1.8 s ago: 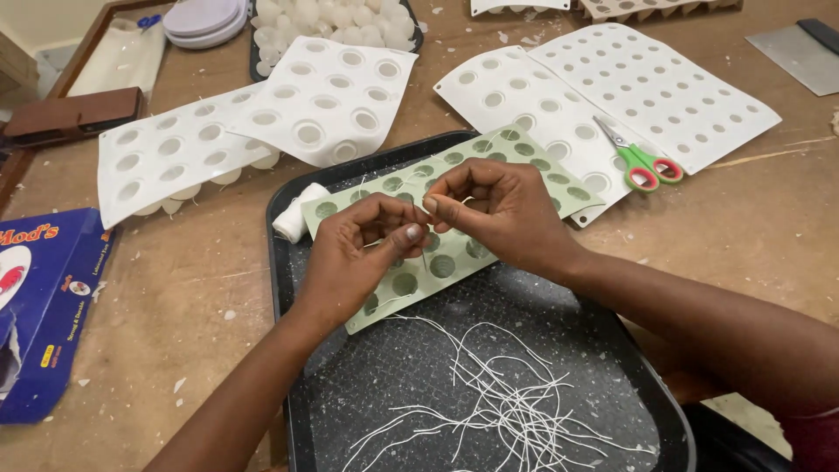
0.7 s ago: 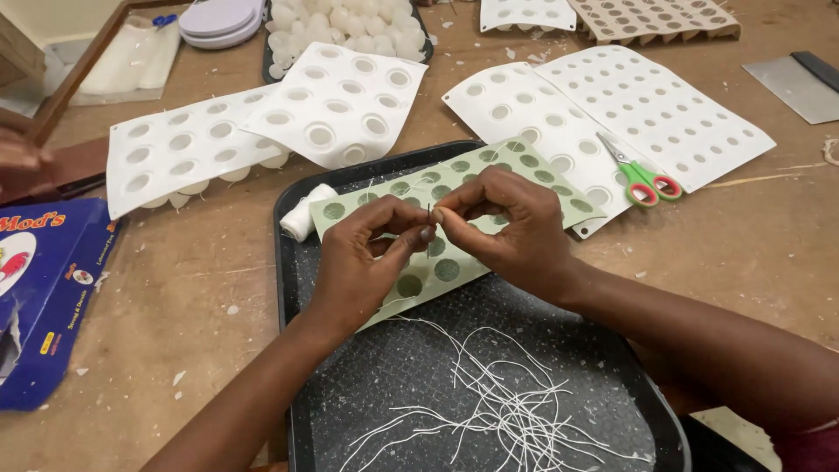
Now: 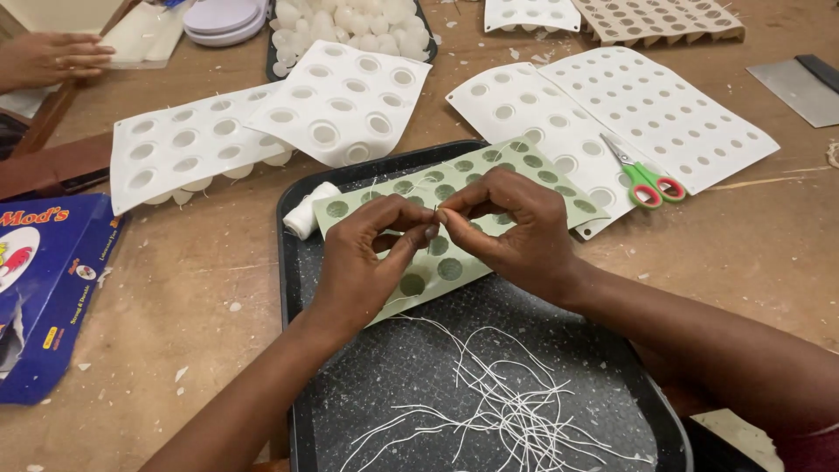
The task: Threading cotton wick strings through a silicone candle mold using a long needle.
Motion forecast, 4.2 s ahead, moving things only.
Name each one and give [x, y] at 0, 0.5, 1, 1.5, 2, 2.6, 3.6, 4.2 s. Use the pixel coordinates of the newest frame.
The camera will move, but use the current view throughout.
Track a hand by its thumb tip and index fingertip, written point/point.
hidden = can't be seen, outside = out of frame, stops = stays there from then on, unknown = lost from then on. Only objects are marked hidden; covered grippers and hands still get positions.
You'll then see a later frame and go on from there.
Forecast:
white cotton wick string: [439, 212] [464, 221] [438, 214] [440, 210] [437, 207] [448, 218] [433, 217] [444, 221]

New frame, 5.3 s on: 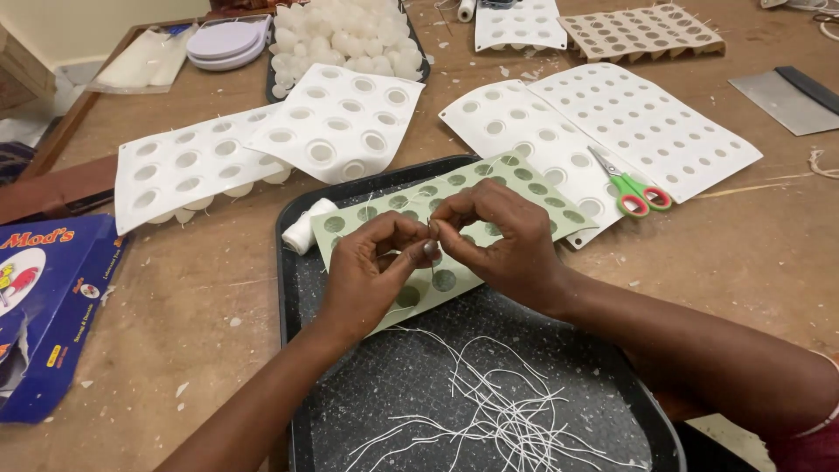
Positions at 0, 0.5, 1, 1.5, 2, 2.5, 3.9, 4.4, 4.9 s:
green silicone candle mold: [446, 233] [446, 233] [446, 233] [446, 233] [446, 233] [446, 233] [446, 233] [447, 229] [426, 215]
long metal needle: [431, 249] [427, 247] [426, 246] [425, 244] [423, 247] [421, 246] [447, 243] [497, 121] [497, 201]
white cotton wick string: [434, 227] [431, 226] [430, 225] [429, 227] [429, 229] [423, 235] [455, 218] [498, 156] [496, 229]
left hand: [429, 249]/[434, 238] [428, 245]/[433, 232] [429, 248]/[431, 238] [424, 244]/[427, 230] [422, 237]/[423, 230] [419, 232]/[418, 233] [408, 247]/[404, 245] [426, 331]/[417, 292] [408, 234]/[403, 264]
right hand: [439, 226]/[445, 216] [440, 229]/[438, 212] [439, 232]/[437, 209] [439, 232]/[452, 190] [436, 236]/[451, 192] [431, 245]/[440, 199] [456, 231]/[447, 207] [499, 163]/[495, 153] [488, 199]/[472, 231]

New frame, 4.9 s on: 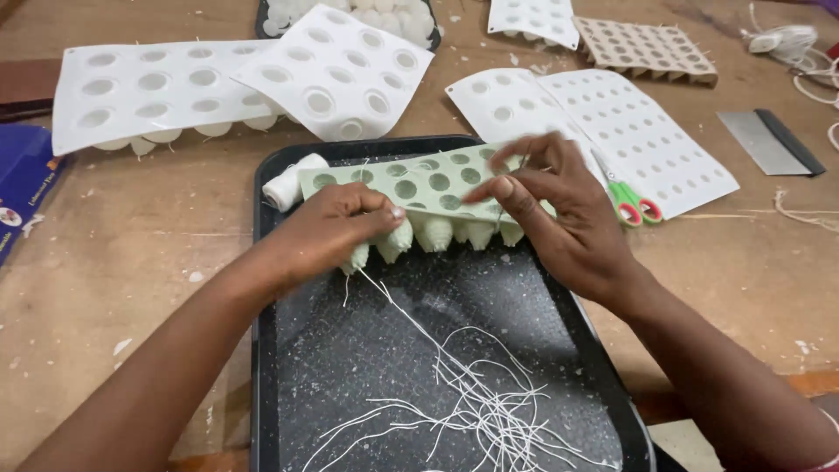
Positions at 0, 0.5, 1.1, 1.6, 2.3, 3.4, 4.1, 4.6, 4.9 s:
long metal needle: [509, 194] [429, 264] [421, 262] [420, 256] [421, 257] [419, 258] [419, 260] [414, 254] [422, 257]
white cotton wick string: [502, 223] [459, 327] [456, 332] [459, 329] [461, 329] [460, 331] [461, 330] [455, 324] [460, 321]
left hand: [402, 215]/[390, 246] [398, 201]/[389, 235] [399, 203]/[401, 230] [398, 197]/[400, 226] [402, 203]/[401, 223] [400, 204]/[401, 220] [406, 225]/[402, 216] [411, 244]/[407, 237] [409, 228]/[403, 216]
right hand: [503, 190]/[474, 221] [427, 275]/[432, 320] [423, 281]/[427, 324] [424, 275]/[429, 325] [424, 277]/[431, 327] [423, 278]/[430, 328] [425, 282]/[435, 327] [424, 275]/[432, 317] [441, 285]/[448, 323]

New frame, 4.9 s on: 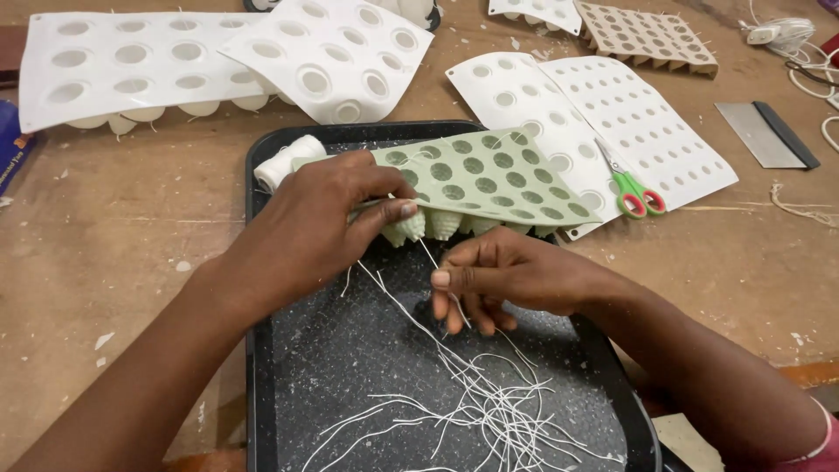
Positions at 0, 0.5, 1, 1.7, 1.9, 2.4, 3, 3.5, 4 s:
green silicone candle mold: [443, 184] [437, 188] [429, 192] [433, 200] [433, 200] [437, 201] [434, 194] stops
long metal needle: [422, 245] [411, 237] [407, 247] [410, 238] [408, 223] [392, 206] [371, 162] [359, 150] [367, 151]
white cotton wick string: [460, 312] [447, 303] [422, 291] [405, 298] [410, 298] [409, 278] [395, 265] [399, 245] [401, 243]
left hand: [409, 215]/[402, 202] [410, 235]/[407, 223] [411, 236]/[404, 223] [407, 248]/[406, 225] [415, 238]/[410, 230] [391, 184]/[382, 187] [369, 150]/[363, 154] [359, 138]/[351, 141] [368, 146]/[363, 141]
right hand: [441, 274]/[447, 313] [427, 270]/[445, 303] [461, 262]/[475, 245] [432, 269]/[424, 245] [431, 263]/[428, 246] [430, 255]/[426, 241] [429, 250]/[427, 237] [427, 268]/[432, 261] [415, 280]/[428, 261]

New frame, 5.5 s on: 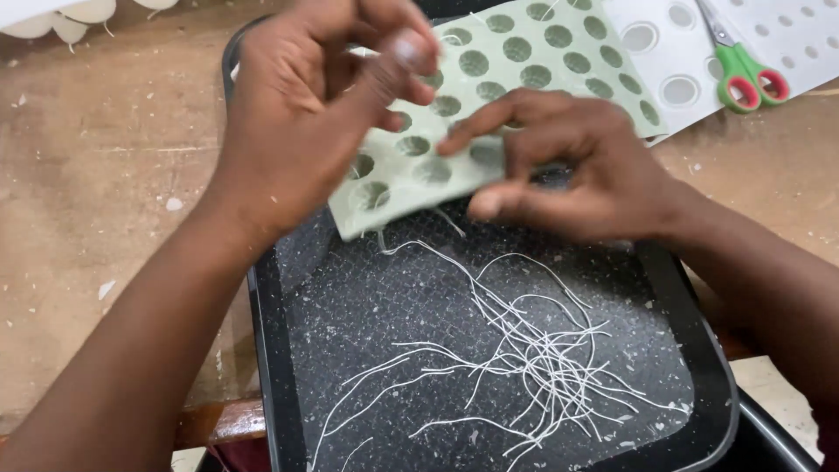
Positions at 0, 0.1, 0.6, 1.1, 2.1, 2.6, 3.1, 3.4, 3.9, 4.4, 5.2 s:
green silicone candle mold: [475, 111] [457, 119] stops
long metal needle: [426, 63] [462, 122] [464, 154] [430, 112] [442, 93] [458, 129] [454, 116] [432, 81] [445, 98] [445, 104] [450, 95]
white cotton wick string: [473, 279] [473, 279] [473, 279] [451, 282] [510, 247] [516, 226] [504, 228] [474, 229] [500, 166] [497, 138] [517, 149]
left hand: [405, 57]/[421, 51] [455, 100]/[457, 96] [459, 137]/[457, 124] [390, 116]/[404, 112] [446, 115]/[436, 102] [458, 159]/[467, 126] [460, 146]/[456, 131] [447, 112]/[441, 99] [456, 128]/[452, 114] [460, 131]/[453, 120] [465, 124]/[463, 110]
right hand: [485, 233]/[530, 218] [497, 178]/[529, 189] [479, 182]/[486, 180] [425, 242]/[421, 224] [505, 152]/[506, 152] [502, 122]/[501, 126] [492, 125]/[488, 132] [500, 244]/[489, 244] [507, 214]/[507, 174] [485, 149]/[464, 127] [493, 124]/[485, 123]

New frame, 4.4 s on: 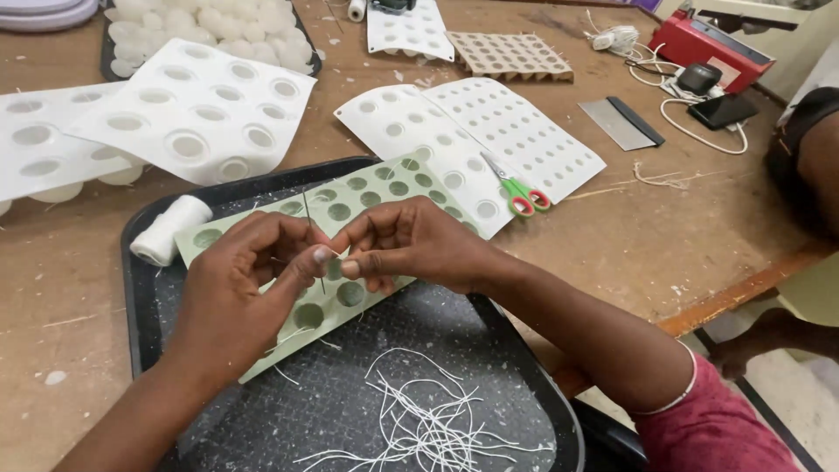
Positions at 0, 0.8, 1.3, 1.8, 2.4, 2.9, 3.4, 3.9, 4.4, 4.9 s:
long metal needle: [313, 241] [315, 235] [273, 213] [313, 266] [330, 249] [335, 259] [337, 260] [335, 255] [334, 244] [330, 243]
white cotton wick string: [349, 262] [370, 267] [369, 280] [364, 267] [348, 244] [345, 238] [345, 238] [345, 236] [346, 234] [353, 231]
left hand: [327, 259]/[323, 251] [329, 254]/[327, 244] [298, 226]/[288, 215] [330, 271]/[339, 255] [329, 261]/[338, 247] [334, 262]/[338, 252] [335, 262]/[342, 251] [331, 259]/[341, 251] [330, 258]/[337, 239] [323, 253]/[331, 244]
right hand: [350, 269]/[335, 254] [355, 249]/[352, 248] [350, 240]/[347, 242] [356, 229]/[354, 226] [347, 242]/[356, 240] [346, 245]/[356, 240] [347, 244]/[354, 239] [345, 245]/[346, 229] [356, 239]/[358, 228] [362, 215]/[361, 218]

